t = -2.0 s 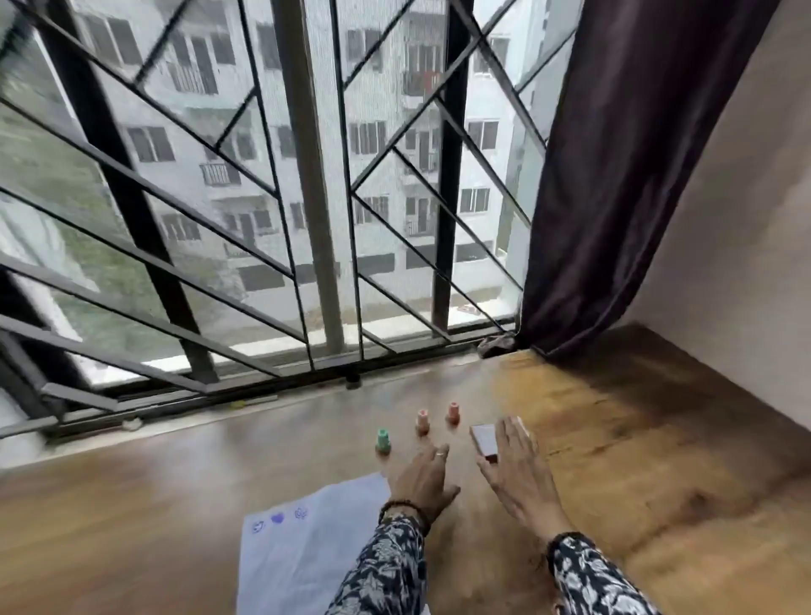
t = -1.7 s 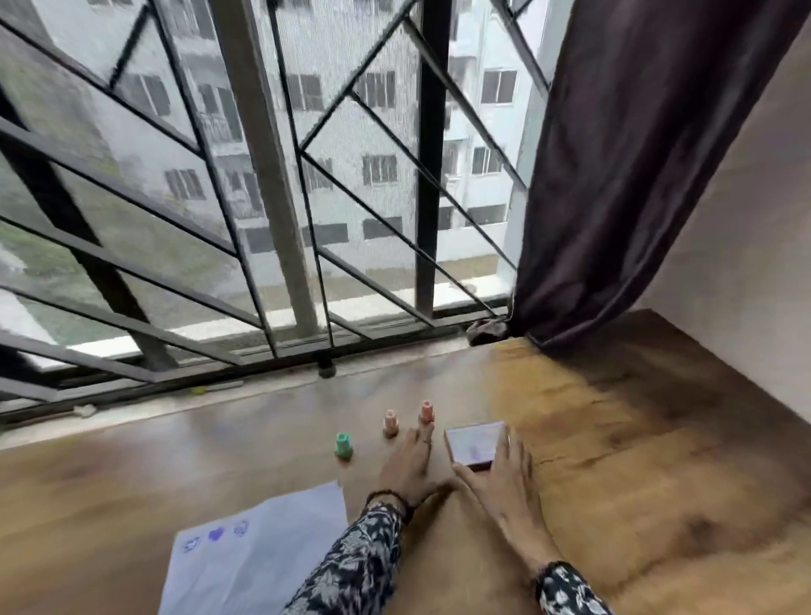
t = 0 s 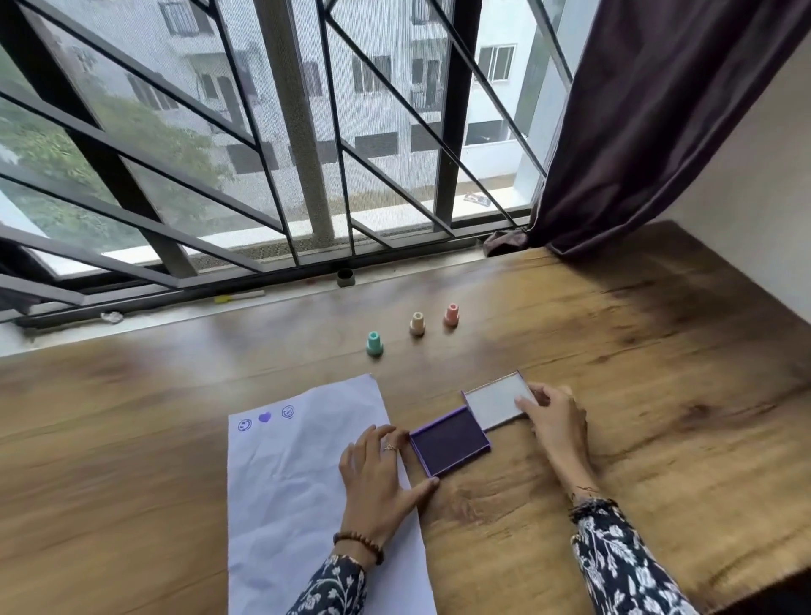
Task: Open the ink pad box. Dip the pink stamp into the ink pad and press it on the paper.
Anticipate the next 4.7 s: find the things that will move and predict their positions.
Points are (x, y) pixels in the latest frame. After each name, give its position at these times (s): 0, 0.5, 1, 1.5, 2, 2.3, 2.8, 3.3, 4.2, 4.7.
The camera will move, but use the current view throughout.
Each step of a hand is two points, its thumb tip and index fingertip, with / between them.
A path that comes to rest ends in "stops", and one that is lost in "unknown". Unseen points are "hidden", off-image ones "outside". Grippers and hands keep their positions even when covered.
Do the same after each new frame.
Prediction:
pink stamp: (451, 314) (452, 314) (436, 349) (419, 401) (445, 421) (453, 426) (441, 439) (440, 442) (442, 440) (311, 408)
yellow smiley stamp cap: hidden hidden (427, 352) (408, 400) (389, 410) (396, 412) stops
left hand: (437, 473)/(407, 428) (411, 407)/(408, 398) (419, 371)/(405, 347) (416, 410)/(406, 391) (391, 418)/(386, 401) (397, 415)/(387, 387) (435, 478)/(412, 423) (432, 476)/(411, 426) (382, 462)/(366, 414) (292, 462)/(291, 448)
right hand: (519, 398)/(523, 389) (453, 317)/(453, 295) (445, 347)/(433, 340) (424, 395)/(403, 392) (454, 418)/(439, 419) (466, 423)/(453, 421) (440, 444)/(437, 438) (443, 453)/(441, 453) (441, 433)/(445, 440) (303, 407)/(303, 406)

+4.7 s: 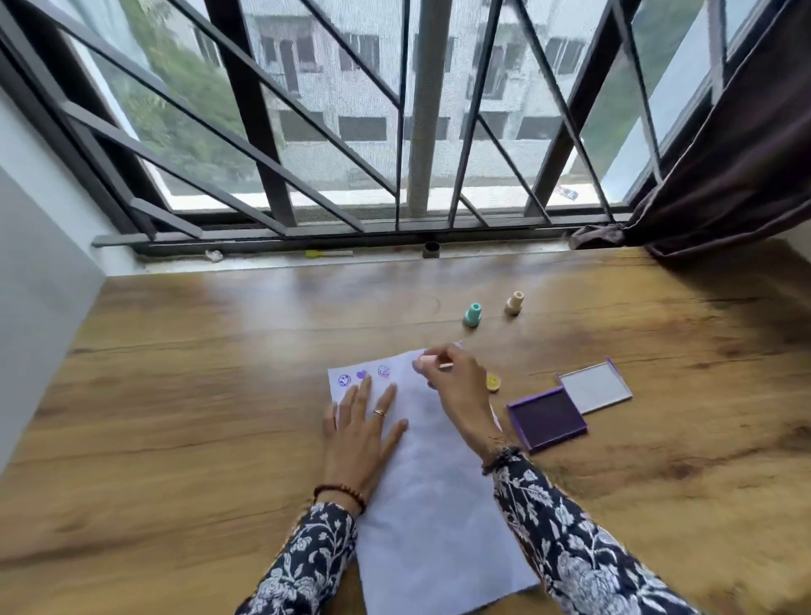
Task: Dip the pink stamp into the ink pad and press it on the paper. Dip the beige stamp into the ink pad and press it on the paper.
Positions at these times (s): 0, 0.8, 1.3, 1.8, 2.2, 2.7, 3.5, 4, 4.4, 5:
pink stamp: (424, 364) (403, 369) (402, 370) (490, 353) (558, 375) (547, 375) (540, 356) (561, 303) (570, 301) (568, 300)
yellow smiley stamp cap: (492, 380) (492, 380) (492, 380) (492, 380) (492, 384) (516, 375) (531, 357) hidden hidden hidden
beige stamp: (514, 303) (514, 303) (514, 303) (514, 303) (514, 303) (514, 303) (514, 303) (514, 303) (525, 312) (574, 373)
left hand: (403, 410)/(390, 399) (394, 424)/(387, 395) (393, 425)/(386, 395) (398, 418)/(391, 382) (498, 381)/(502, 362) (520, 378)/(525, 368) (545, 362)/(542, 352) (523, 318)/(500, 297) (531, 320)/(520, 307) (558, 390)/(559, 366)
right hand: (418, 361)/(418, 361) (407, 361)/(402, 363) (403, 356)/(404, 360) (487, 350)/(482, 349) (565, 373)/(556, 371) (556, 374)/(555, 363) (547, 350)/(552, 347) (566, 298)/(565, 287) (569, 300)/(568, 284) (574, 369)/(560, 369)

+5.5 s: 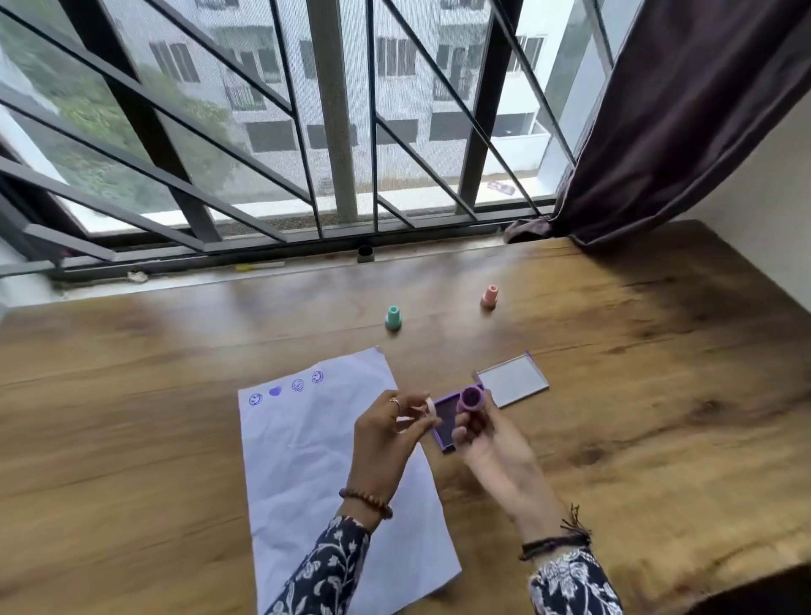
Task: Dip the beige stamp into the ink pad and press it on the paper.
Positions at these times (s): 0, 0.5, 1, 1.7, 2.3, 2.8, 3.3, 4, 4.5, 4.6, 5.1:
beige stamp: (471, 399) (471, 413) (458, 416) (377, 366) (331, 374) (322, 373) (340, 396) (399, 395) (442, 362) (450, 345) (445, 304)
cream stamp cap: (431, 407) (434, 423) (424, 424) (325, 408) (315, 410) (310, 404) (304, 397) (382, 397) (429, 362) (439, 347) hidden
left hand: (437, 420)/(431, 398) (439, 437)/(435, 419) (430, 439)/(429, 420) (328, 411)/(334, 394) (318, 411)/(327, 393) (323, 415)/(327, 396) (311, 406)/(310, 392) (383, 411)/(390, 396) (436, 378)/(432, 361) (449, 360)/(443, 342) (448, 311)/(441, 302)
right hand: (481, 393)/(467, 394) (467, 411)/(470, 410) (457, 403)/(459, 404) (366, 367)/(370, 370) (331, 363)/(335, 359) (335, 359)/(325, 366) (333, 400)/(336, 387) (399, 408)/(393, 386) (443, 364)/(440, 355) (448, 347)/(448, 332) (447, 308)/(447, 295)

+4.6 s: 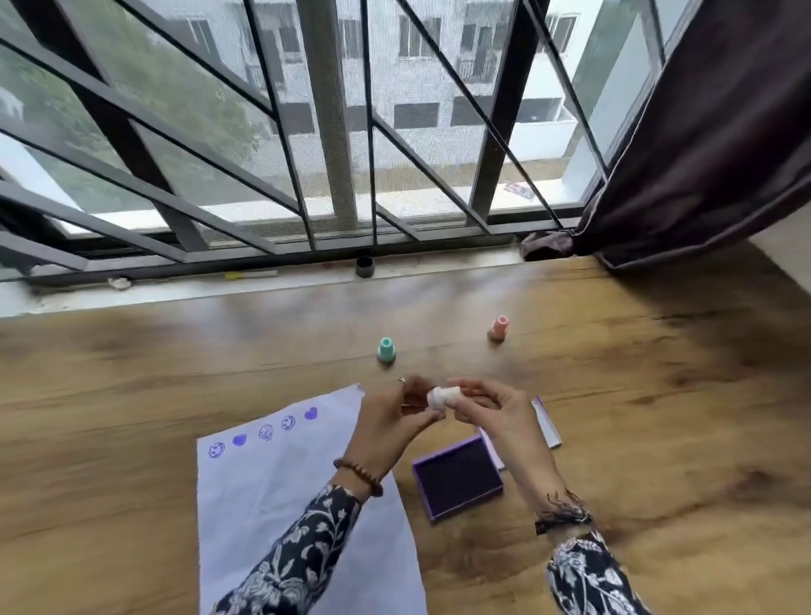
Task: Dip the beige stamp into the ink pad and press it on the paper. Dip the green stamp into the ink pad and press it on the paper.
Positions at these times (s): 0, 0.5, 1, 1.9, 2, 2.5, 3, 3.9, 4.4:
beige stamp: (446, 397) (447, 336) stops
green stamp: (387, 350) (387, 350) (387, 350) (434, 388) (447, 410) (494, 482) (474, 477) (463, 449) (334, 405)
green stamp cap: hidden hidden hidden (393, 397) (391, 417) (418, 487) (414, 478) (353, 472) (305, 459)
left hand: (445, 413)/(439, 392) (450, 344)/(443, 332) (378, 371)/(364, 363) (399, 413)/(394, 385) (397, 433)/(394, 407) (421, 495)/(421, 486) (417, 486)/(416, 473) (355, 482)/(353, 466) (307, 470)/(307, 450)
right hand: (444, 401)/(443, 383) (448, 340)/(449, 326) (406, 366)/(409, 349) (441, 381)/(421, 387) (456, 409)/(435, 413) (482, 488)/(489, 489) (470, 485)/(470, 471) (459, 454)/(457, 452) (324, 409)/(328, 400)

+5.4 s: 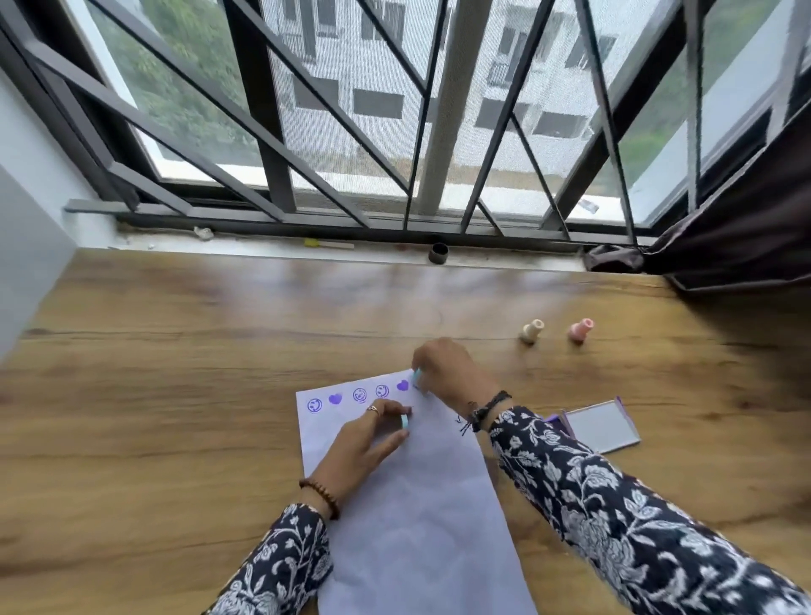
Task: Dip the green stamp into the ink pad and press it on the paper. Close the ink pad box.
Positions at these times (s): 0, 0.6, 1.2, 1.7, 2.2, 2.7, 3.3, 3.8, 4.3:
purple ink pad: (555, 424) (555, 424) (555, 424) (555, 424) (555, 424) (555, 424) (555, 424) (568, 460) (545, 449)
white ink pad lid: (602, 427) (602, 427) (602, 427) (602, 427) (602, 427) (602, 427) (595, 426) (602, 424) (555, 453)
green stamp: (418, 377) (476, 440) (523, 436) (529, 392) (506, 359) (479, 326) stops
green stamp cap: (405, 421) (445, 433) (504, 437) (512, 392) (496, 366) hidden hidden hidden hidden
left hand: (406, 429)/(407, 412) (441, 436)/(447, 422) (497, 436)/(499, 421) (516, 406)/(513, 386) (499, 377)/(489, 355) (477, 336)/(464, 320) (536, 493)/(498, 417) (544, 494)/(506, 432) (532, 488)/(504, 430)
right hand: (426, 374)/(420, 369) (480, 446)/(479, 423) (524, 444)/(536, 433) (528, 393)/(530, 381) (518, 360)/(508, 352) (495, 348)/(489, 319) (631, 433)/(628, 428) (631, 441)/(645, 426) (543, 504)/(544, 491)

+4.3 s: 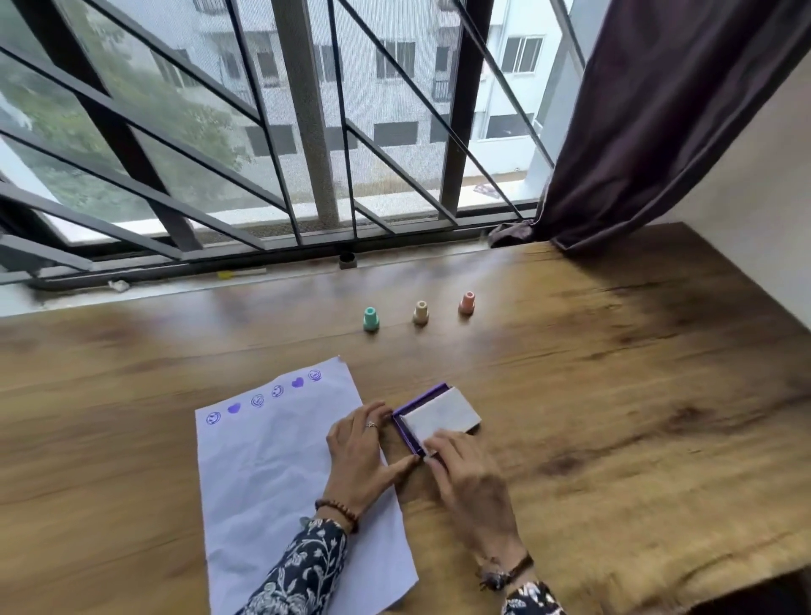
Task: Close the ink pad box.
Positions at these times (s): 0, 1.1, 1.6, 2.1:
purple ink pad: (418, 412) (415, 409) (413, 403) (436, 435)
white ink pad lid: (441, 417) (433, 422) (423, 411) (432, 416)
right hand: (426, 463)/(425, 451) (411, 447)/(441, 405) (402, 433)/(433, 392) (467, 426)/(461, 404)

